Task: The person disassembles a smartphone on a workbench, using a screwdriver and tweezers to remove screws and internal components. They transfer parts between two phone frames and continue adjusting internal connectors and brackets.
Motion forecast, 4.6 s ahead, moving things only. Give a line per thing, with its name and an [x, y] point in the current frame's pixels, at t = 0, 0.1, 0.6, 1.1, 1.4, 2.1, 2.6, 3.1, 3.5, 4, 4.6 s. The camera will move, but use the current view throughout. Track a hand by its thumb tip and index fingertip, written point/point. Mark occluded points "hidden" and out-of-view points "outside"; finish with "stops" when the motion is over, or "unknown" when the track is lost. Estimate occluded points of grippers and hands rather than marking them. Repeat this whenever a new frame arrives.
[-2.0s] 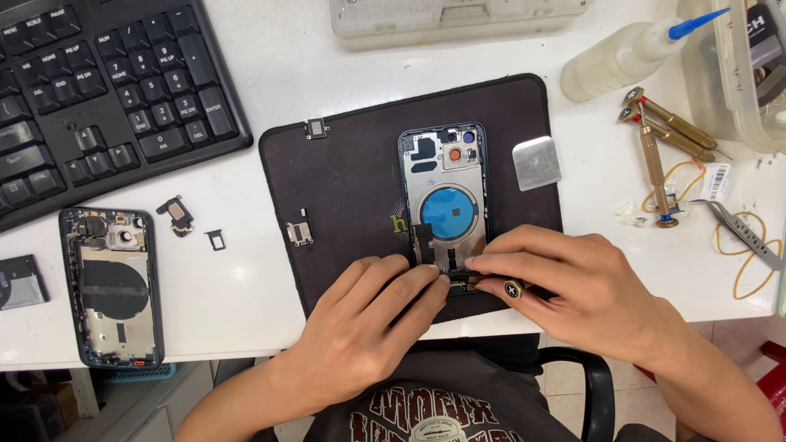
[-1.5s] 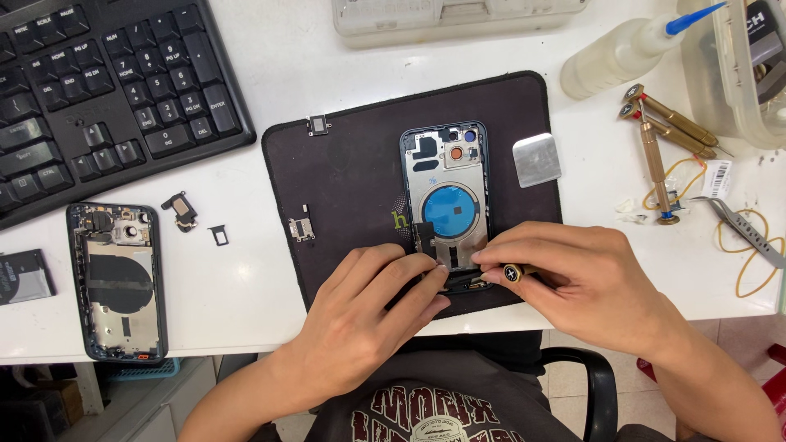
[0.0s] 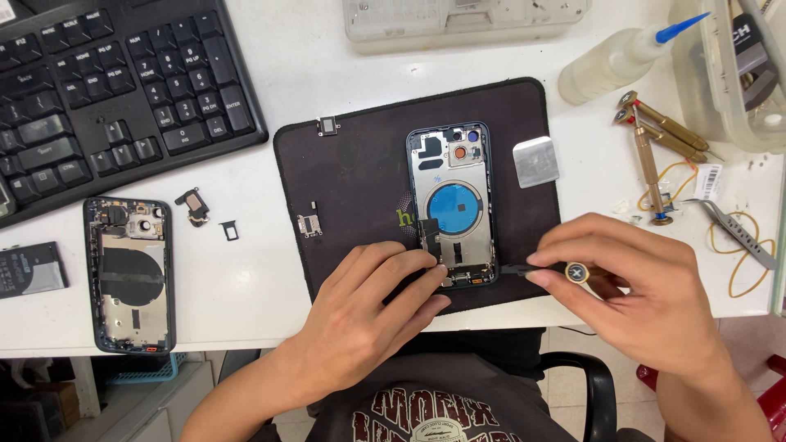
brass precision screwdriver: [582, 276] [585, 276] [721, 299] [528, 263] [501, 282] [493, 284] [478, 313] [470, 307] [464, 301] [511, 279] [559, 256]
black and silver loudspeaker module: [521, 269] [522, 270] [546, 227] stops
left hand: [442, 304]/[440, 270] [442, 306]/[444, 274] [442, 307]/[441, 275] [436, 308]/[438, 279] [438, 306]/[439, 282] [437, 305]/[437, 281] [431, 313]/[433, 284] [419, 308]/[426, 282] [423, 318]/[419, 298] [420, 317]/[434, 281] [473, 306]/[468, 271]
right hand: [535, 278]/[540, 254] [541, 276]/[544, 253] [650, 262]/[622, 250] [485, 271]/[533, 200] [469, 286]/[508, 241] [463, 287]/[497, 246] [449, 322]/[472, 314] [461, 335]/[449, 282] [496, 335]/[430, 290] [493, 316]/[463, 266] [553, 257]/[587, 204]

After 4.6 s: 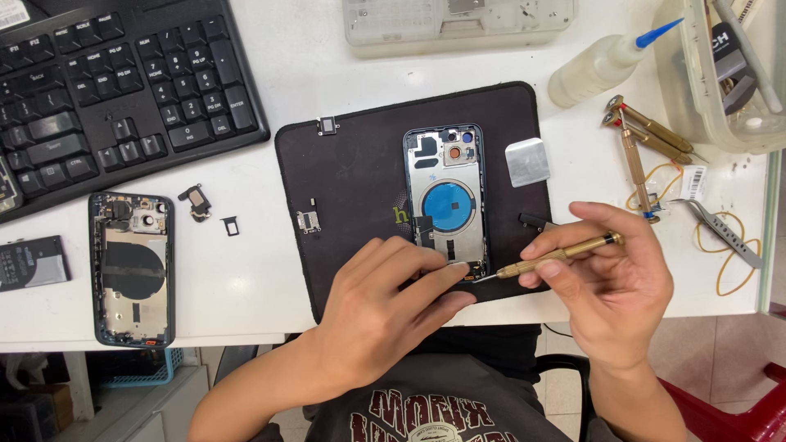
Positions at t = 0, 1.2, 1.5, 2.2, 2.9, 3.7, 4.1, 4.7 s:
brass precision screwdriver: [550, 258] [598, 273] [607, 263] [614, 254] [568, 275] [499, 229] [506, 233] [512, 273]
silver SIM reader with flex tab: [308, 220] [308, 220] [308, 220] [302, 224] [400, 282] [425, 276] [438, 274] [452, 286]
left hand: [466, 304]/[461, 270] [328, 198]/[346, 152] [258, 208]/[255, 157] [291, 252]/[286, 216] [385, 289]/[382, 278] [421, 257]/[421, 260] [436, 269]/[431, 265] [425, 278]/[433, 283]
right hand: [545, 259]/[576, 208] [585, 260]/[667, 239] [601, 255]/[683, 220] [611, 248]/[600, 252] [575, 271]/[590, 195] [483, 229]/[451, 182] [488, 248]/[460, 195] [473, 293]/[467, 288]

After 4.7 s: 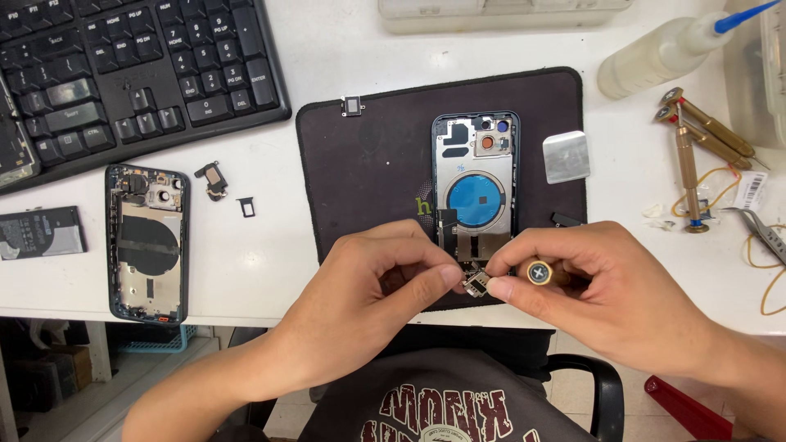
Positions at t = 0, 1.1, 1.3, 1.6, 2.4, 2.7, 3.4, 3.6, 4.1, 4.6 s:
brass precision screwdriver: [543, 274] [531, 247] [560, 262] [551, 277] [502, 264] [506, 246] [504, 238] [498, 237] [488, 237] [481, 265]
silver SIM reader with flex tab: [475, 282] [465, 261] [478, 275] [467, 274] [455, 260] [454, 263] [452, 253] [448, 249] stops
left hand: [453, 275]/[459, 280] [419, 283]/[415, 252] [442, 303]/[439, 278] [451, 284]/[449, 278] [446, 261]/[445, 259] [436, 271]/[436, 249] [429, 277]/[431, 255] [424, 289]/[434, 262] [415, 297]/[433, 263] [420, 294]/[436, 263]
right hand: [499, 292]/[492, 286] [485, 265]/[486, 260] [503, 273]/[498, 264] [494, 287]/[490, 274] [478, 269]/[463, 245] [473, 262]/[465, 246] [471, 250]/[459, 235] [471, 248]/[452, 227] [466, 245]/[459, 227] [482, 271]/[463, 237]

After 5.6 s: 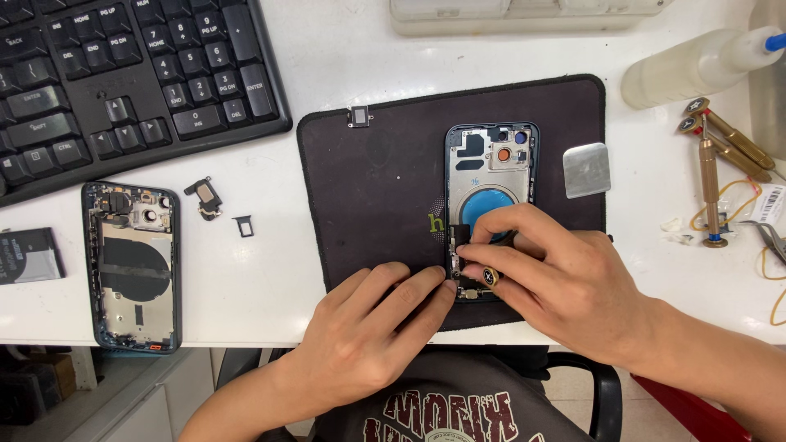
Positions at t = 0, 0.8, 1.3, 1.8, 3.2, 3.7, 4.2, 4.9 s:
brass precision screwdriver: [490, 276] [491, 275] [487, 282] [491, 280] [494, 285] [488, 281] [493, 286] [620, 303]
right hand: [486, 278]/[475, 250] [474, 282]/[470, 249] [481, 273]/[469, 246] [494, 279]/[469, 255] [490, 280]/[476, 249] [495, 277]/[470, 252] [493, 277]/[472, 252] [578, 268]/[575, 233]

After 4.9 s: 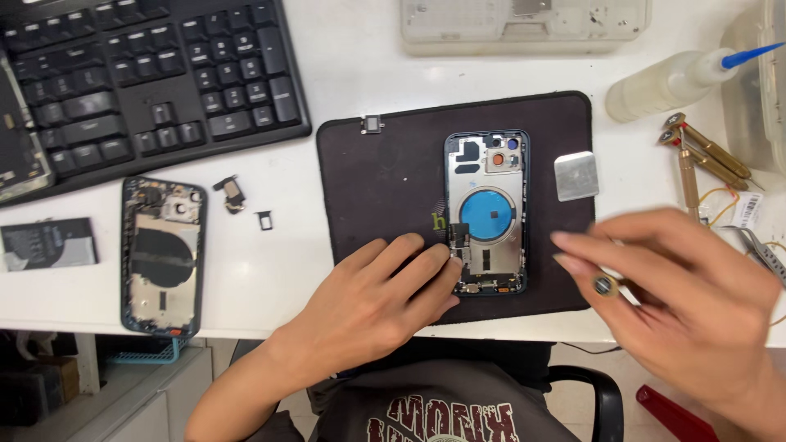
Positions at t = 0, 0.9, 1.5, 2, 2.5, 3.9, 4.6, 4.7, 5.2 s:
brass precision screwdriver: [612, 286] [546, 281] [549, 299] [534, 313] [504, 314] [493, 272] [381, 250] [449, 254] outside
silver SIM reader with flex tab: [462, 255] [462, 255] [462, 255] [462, 255] [462, 255] [462, 262] [391, 237] [381, 233] [381, 233]
small square metal-framed module: [372, 124] [520, 236] [516, 265] [493, 272] [469, 275] hidden hidden hidden hidden
phone frame with black charging coil: [163, 257] [163, 257] [163, 257] [163, 257] [163, 257] [163, 257] [163, 257] [163, 257] [152, 268]
left hand: [450, 303]/[451, 264] [442, 301]/[449, 261] [439, 299]/[453, 264] [438, 297]/[452, 266] [443, 301]/[449, 264] [441, 297]/[443, 261] [305, 279]/[278, 247] [232, 277]/[162, 245] [200, 296]/[105, 256]
right hand: [574, 257]/[570, 223] [533, 252]/[513, 239] [539, 280]/[527, 261] [515, 292]/[505, 268] [497, 299]/[480, 271] [475, 277]/[478, 253] [383, 267]/[377, 235] [426, 270]/[412, 218] outside

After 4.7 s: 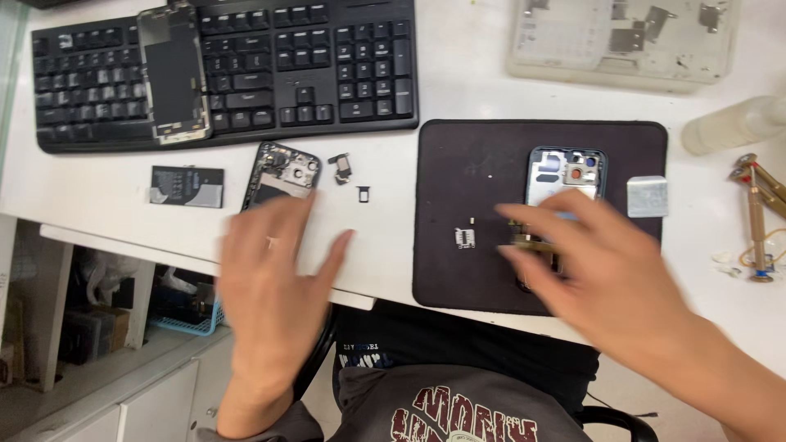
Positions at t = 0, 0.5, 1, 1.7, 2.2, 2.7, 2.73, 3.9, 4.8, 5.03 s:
brass precision screwdriver: [534, 244] outside outside outside [740, 328] [664, 265] [654, 264] [630, 352] [620, 358] [621, 359]
phone frame with black charging coil: [278, 196] [263, 229] [325, 257] [415, 269] [508, 323] [521, 361] [522, 362] [492, 365] [496, 395] [495, 397]
left hand: [343, 238]/[306, 197] [291, 262]/[234, 210] [349, 285]/[298, 213] [437, 324]/[393, 234] [463, 299]/[499, 282] [472, 292]/[518, 309] [474, 287]/[518, 308] [460, 319]/[467, 281] [488, 352]/[504, 321] [486, 355]/[502, 327]
right hand: [510, 257]/[505, 210] outside outside outside/[763, 312] [766, 340]/[758, 328] [660, 274]/[662, 261] [655, 270]/[655, 260] [619, 358]/[635, 313] [611, 368]/[689, 306] [609, 371]/[691, 310]

